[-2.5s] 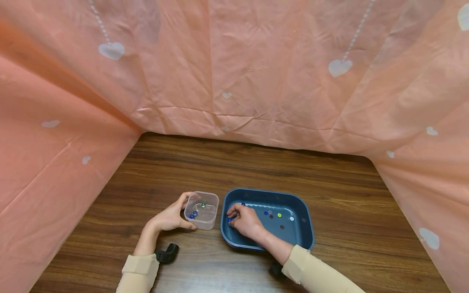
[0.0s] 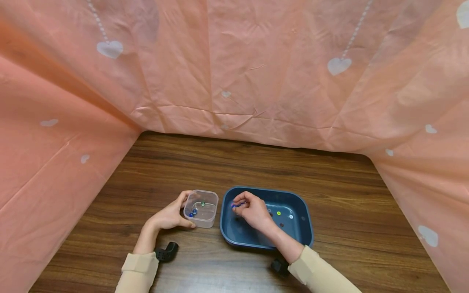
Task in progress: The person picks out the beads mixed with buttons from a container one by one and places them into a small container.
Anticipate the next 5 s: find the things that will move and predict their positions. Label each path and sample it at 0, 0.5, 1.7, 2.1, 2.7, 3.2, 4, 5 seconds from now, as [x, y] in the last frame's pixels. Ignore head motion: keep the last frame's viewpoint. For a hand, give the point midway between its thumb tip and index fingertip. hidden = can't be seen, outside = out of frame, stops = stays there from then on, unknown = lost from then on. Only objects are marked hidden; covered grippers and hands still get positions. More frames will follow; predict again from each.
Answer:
blue glass bead: [234, 206] [234, 203] [235, 197] [235, 193] [237, 185] [234, 184] [226, 180] [215, 187]
right hand: [238, 206] [239, 203] [239, 196] [239, 194] [241, 188] [239, 186] [231, 184] [219, 188]

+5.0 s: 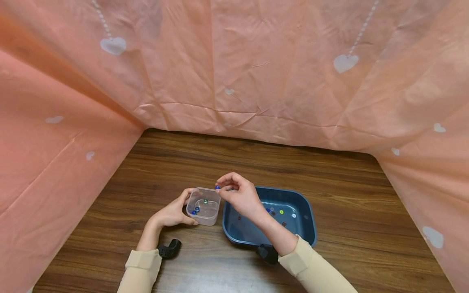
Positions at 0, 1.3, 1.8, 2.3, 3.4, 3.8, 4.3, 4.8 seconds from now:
blue glass bead: [218, 187] [207, 186] [206, 187] [196, 209] stops
right hand: [221, 187] [212, 186] [210, 187] [212, 186] [217, 186] [219, 186] [221, 185] [224, 184]

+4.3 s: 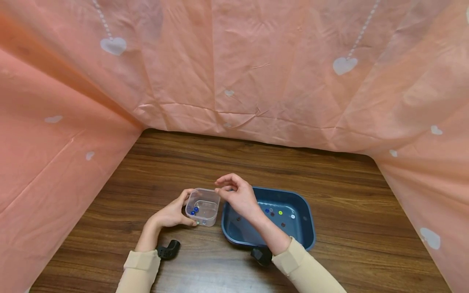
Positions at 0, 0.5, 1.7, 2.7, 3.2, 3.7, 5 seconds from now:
right hand: [220, 186] [224, 185] [232, 184] [238, 186] [241, 187] [246, 189] [248, 197]

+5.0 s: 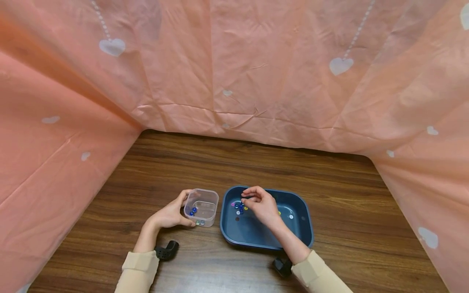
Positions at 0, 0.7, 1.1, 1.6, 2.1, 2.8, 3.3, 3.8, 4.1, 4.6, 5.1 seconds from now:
right hand: [247, 197] [246, 200] [246, 203] [246, 206] [245, 210] [246, 212] [245, 212] [245, 212] [245, 211] [246, 209] [248, 207]

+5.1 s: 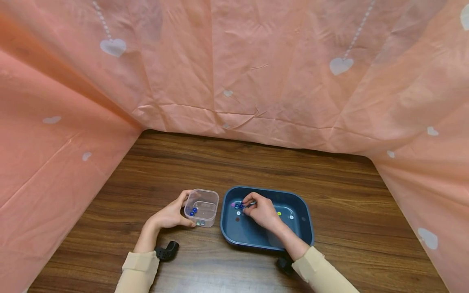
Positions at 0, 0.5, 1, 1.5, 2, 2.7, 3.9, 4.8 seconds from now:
blue glass bead: [244, 206] [245, 202] [246, 199] [244, 196] [243, 194] [240, 192] [228, 188] [214, 187]
right hand: [248, 207] [249, 204] [251, 199] [248, 197] [247, 195] [243, 193] [231, 189] [217, 188]

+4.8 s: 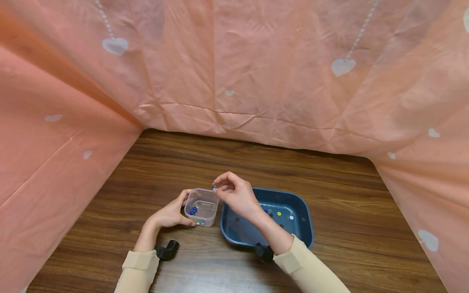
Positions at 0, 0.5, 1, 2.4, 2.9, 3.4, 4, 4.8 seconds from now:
blue glass bead: [215, 186] [210, 187] [206, 186] [202, 216] [202, 216] [202, 216] hidden hidden
right hand: [218, 187] [214, 188] [209, 187] [214, 185] [218, 183] [221, 183] [229, 184] [236, 187]

